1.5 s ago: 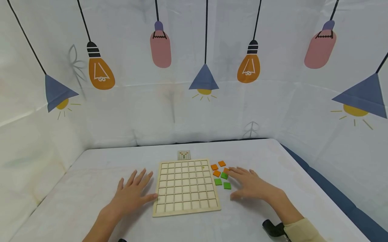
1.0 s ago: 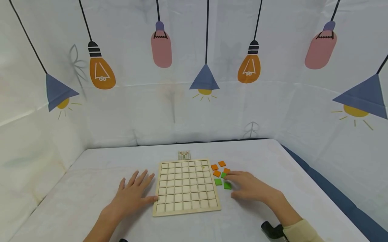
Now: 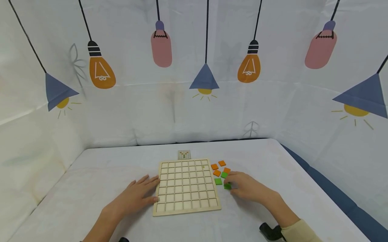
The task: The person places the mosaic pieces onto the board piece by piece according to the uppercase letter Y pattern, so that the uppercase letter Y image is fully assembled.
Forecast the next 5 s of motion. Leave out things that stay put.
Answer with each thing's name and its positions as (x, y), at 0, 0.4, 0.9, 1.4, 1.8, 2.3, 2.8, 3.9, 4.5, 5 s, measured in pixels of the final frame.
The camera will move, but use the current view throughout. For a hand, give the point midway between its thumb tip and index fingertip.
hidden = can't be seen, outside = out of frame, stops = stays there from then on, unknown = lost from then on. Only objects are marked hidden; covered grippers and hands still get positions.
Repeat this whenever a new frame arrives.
green square mosaic tile: (227, 186) (227, 186) (228, 186) (229, 187) (229, 188) (229, 186) (229, 186) (226, 179) (223, 178) (221, 177)
right hand: (228, 192) (228, 193) (227, 190) (231, 192) (231, 192) (231, 192) (232, 191) (229, 185) (225, 184) (223, 183)

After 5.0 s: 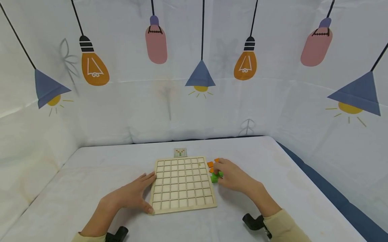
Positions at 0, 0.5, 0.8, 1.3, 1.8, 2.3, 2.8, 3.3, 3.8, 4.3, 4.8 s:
green square mosaic tile: (216, 175) (213, 175) (209, 176) (199, 177) (195, 181) (190, 187) (186, 191) (184, 193) stops
right hand: (219, 181) (216, 180) (213, 180) (203, 181) (196, 185) (192, 191) (189, 195) (186, 197) stops

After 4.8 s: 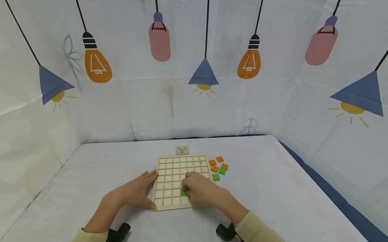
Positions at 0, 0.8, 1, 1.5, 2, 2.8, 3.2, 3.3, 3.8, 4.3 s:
right hand: (185, 195) (188, 192) (189, 192) (197, 183) (206, 180) (214, 178) (216, 179) (217, 179) (219, 181) (220, 182)

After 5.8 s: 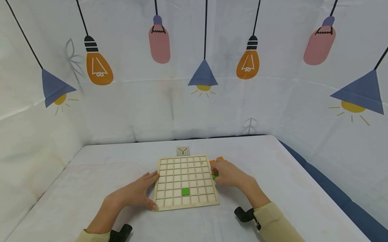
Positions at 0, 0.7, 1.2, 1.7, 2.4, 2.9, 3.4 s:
green square mosaic tile: (215, 177) (211, 175) (207, 176) (203, 178) (197, 182) (194, 181) (193, 179)
right hand: (219, 180) (213, 178) (210, 179) (205, 182) (199, 185) (196, 185) (194, 184)

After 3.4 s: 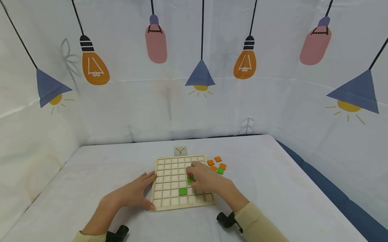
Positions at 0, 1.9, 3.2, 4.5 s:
green square mosaic tile: (190, 179) (183, 184) stops
right hand: (191, 184) (184, 188) (185, 187) (201, 171)

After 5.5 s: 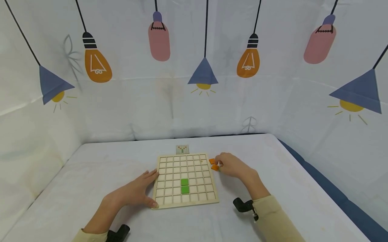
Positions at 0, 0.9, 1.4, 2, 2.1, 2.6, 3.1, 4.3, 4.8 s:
green square mosaic tile: hidden (220, 169) (221, 170) (221, 170) (221, 170) (220, 169) (218, 168) (210, 169) (204, 171)
right hand: (219, 168) (222, 171) (222, 172) (222, 173) (222, 173) (222, 173) (219, 172) (211, 173) (204, 175)

